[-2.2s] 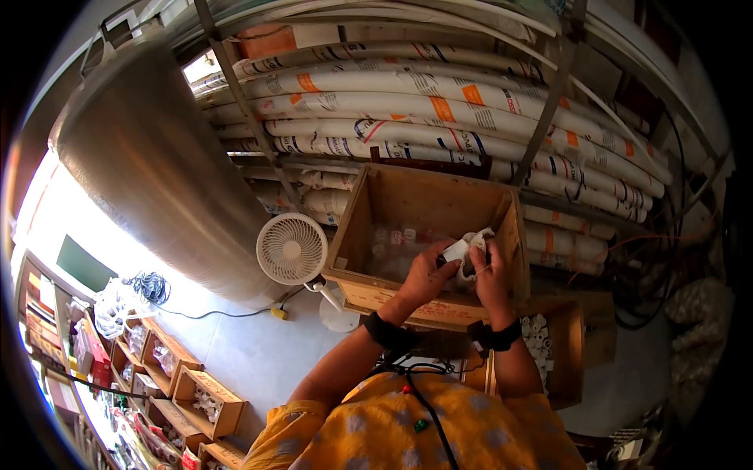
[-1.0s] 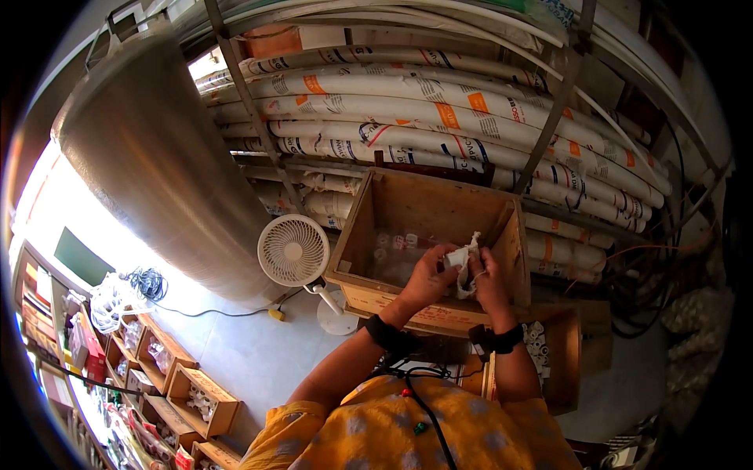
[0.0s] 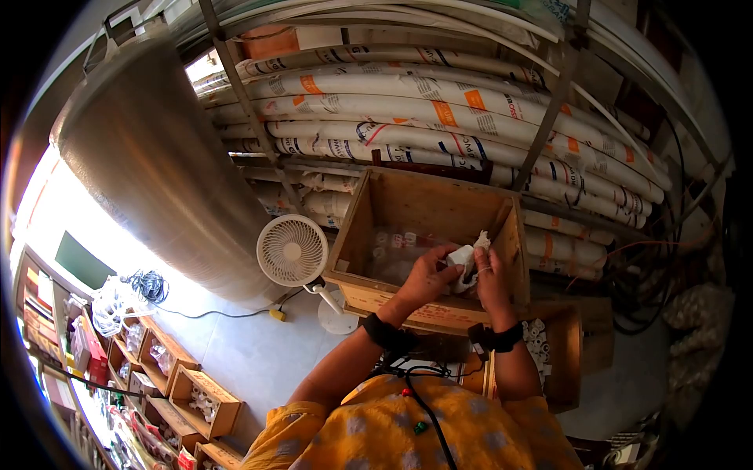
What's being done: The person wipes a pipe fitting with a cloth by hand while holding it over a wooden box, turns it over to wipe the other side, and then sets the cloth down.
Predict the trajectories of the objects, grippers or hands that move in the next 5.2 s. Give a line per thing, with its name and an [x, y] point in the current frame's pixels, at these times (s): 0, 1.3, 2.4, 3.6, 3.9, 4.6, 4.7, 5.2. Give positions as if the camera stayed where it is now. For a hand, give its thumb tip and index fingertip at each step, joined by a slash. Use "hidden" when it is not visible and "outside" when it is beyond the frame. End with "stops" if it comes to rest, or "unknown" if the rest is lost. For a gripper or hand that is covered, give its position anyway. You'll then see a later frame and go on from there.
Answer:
white plastic pipe fitting: [459, 256] [443, 256] hidden [453, 261] [447, 256] [449, 256] [447, 256] [462, 257]
off-white cloth: [474, 256] [454, 255] [443, 248] [464, 252] [461, 252] [462, 252] [459, 252] [476, 248]
left hand: [461, 269]/[458, 250] [451, 266]/[457, 250] [427, 246]/[434, 230] [454, 274]/[453, 249] [452, 271]/[451, 241] [451, 270]/[452, 244] [451, 269]/[453, 245] [463, 269]/[459, 251]
right hand: [480, 248]/[472, 248] [464, 266]/[456, 254] [506, 269]/[499, 251] [470, 250]/[468, 241] [469, 250]/[464, 249] [468, 249]/[463, 242] [462, 250]/[458, 242] [483, 239]/[477, 237]

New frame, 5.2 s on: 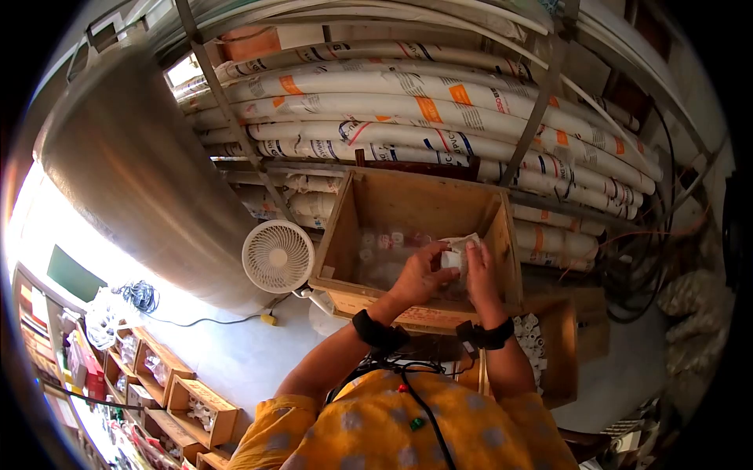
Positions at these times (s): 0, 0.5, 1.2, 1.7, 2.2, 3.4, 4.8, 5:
right hand: [472, 241]/[466, 239] [457, 248]/[461, 240] [458, 250]/[451, 244] [461, 248]/[453, 246] [463, 247]/[455, 244] [456, 247]/[448, 244] [453, 249]/[447, 249] [457, 251]/[452, 250]

